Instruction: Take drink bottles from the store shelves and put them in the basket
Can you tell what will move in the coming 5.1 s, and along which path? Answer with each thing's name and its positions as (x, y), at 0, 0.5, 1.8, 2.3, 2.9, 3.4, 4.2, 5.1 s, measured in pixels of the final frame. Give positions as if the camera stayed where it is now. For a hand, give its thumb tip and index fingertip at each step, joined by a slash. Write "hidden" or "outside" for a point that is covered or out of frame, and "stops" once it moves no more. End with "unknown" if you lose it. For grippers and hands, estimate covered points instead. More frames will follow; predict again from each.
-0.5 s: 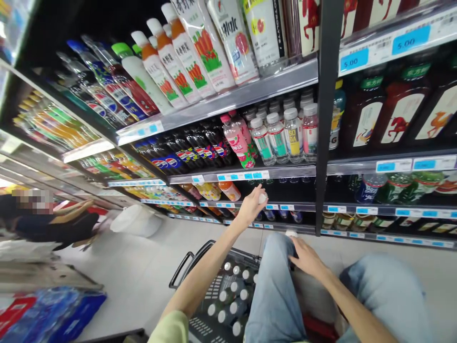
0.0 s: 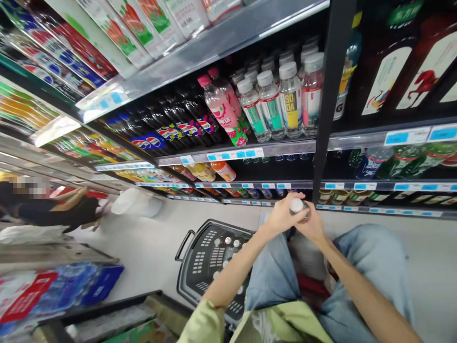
green-label drink bottle: (301, 211) (305, 217) (299, 222) (301, 219) (300, 218) (300, 217) (297, 221) (296, 221)
left hand: (306, 214)/(303, 200) (310, 253)/(295, 217) (297, 256)/(289, 224) (296, 242)/(288, 220) (291, 241)/(284, 221) (287, 235)/(284, 219) (293, 246)/(287, 222) (292, 249)/(288, 221)
right hand: (291, 217)/(298, 203) (300, 207)/(302, 205) (304, 197)/(303, 198) (314, 195)/(313, 196) (313, 197)/(313, 198) (313, 196)/(314, 197) (306, 196)/(308, 197) (308, 195)/(309, 197)

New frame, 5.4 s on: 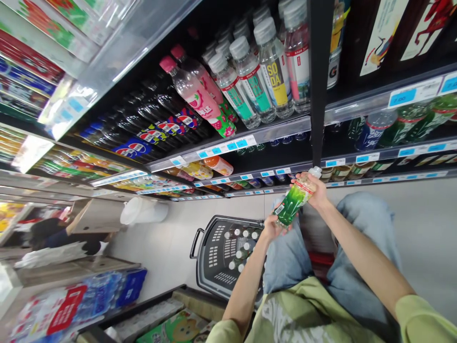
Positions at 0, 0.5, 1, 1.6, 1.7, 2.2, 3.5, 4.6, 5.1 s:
green-label drink bottle: (295, 200) (293, 198) (287, 208) (262, 241) (265, 249) (267, 254) (237, 241) (240, 241) (237, 243)
left hand: (278, 215)/(292, 207) (272, 210)/(290, 208) (293, 230)/(281, 209) (268, 258)/(254, 238) (271, 256)/(261, 239) (268, 262)/(264, 252) (240, 242)/(237, 241) (245, 236)/(243, 239) (243, 241)/(241, 241)
right hand: (305, 172)/(306, 175) (300, 172)/(301, 174) (282, 185)/(283, 183) (263, 244)/(260, 225) (266, 250)/(257, 236) (275, 253)/(259, 245) (269, 224)/(269, 225) (271, 228)/(272, 227) (270, 228)/(270, 229)

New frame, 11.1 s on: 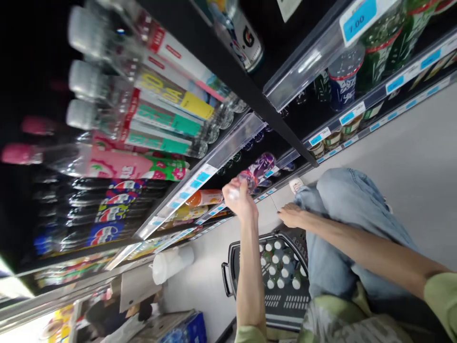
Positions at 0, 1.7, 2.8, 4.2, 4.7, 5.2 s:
purple-label drink bottle: (256, 172) (307, 247) (296, 236) (296, 244) (298, 246) (302, 250)
left hand: (244, 178)/(235, 190) (304, 237)/(286, 223) (275, 234)/(277, 220) (277, 236)/(277, 223) (273, 239)/(275, 226) (273, 238)/(277, 228)

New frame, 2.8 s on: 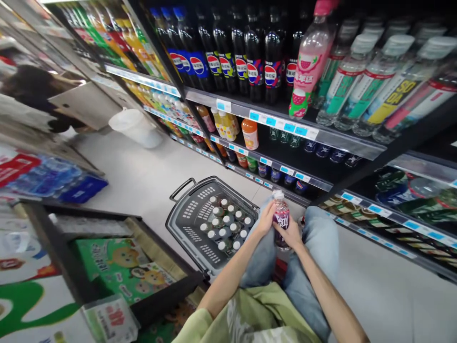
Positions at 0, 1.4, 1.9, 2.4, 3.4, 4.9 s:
purple-label drink bottle: (281, 220) (279, 223) (277, 225) (279, 229) (275, 239) (201, 214)
left hand: (276, 204)/(279, 201) (278, 206)/(279, 201) (273, 205)/(273, 202) (273, 204)/(272, 204) (258, 236)/(254, 226) (191, 216)/(195, 211)
right hand: (274, 223)/(280, 213) (276, 220)/(273, 220) (280, 215)/(273, 223) (275, 223)/(270, 225) (270, 247)/(268, 228) (259, 238)/(254, 229)

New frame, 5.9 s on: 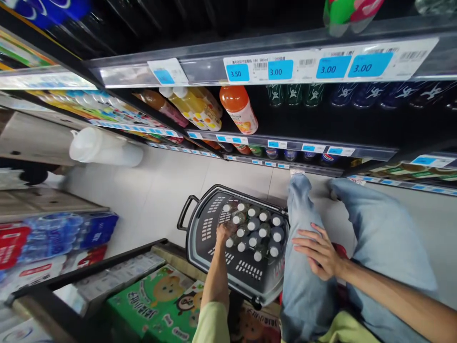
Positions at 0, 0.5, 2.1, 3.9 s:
right hand: (310, 259)/(292, 251) (310, 258)/(294, 251) (322, 216)/(319, 214) (393, 68)/(399, 67)

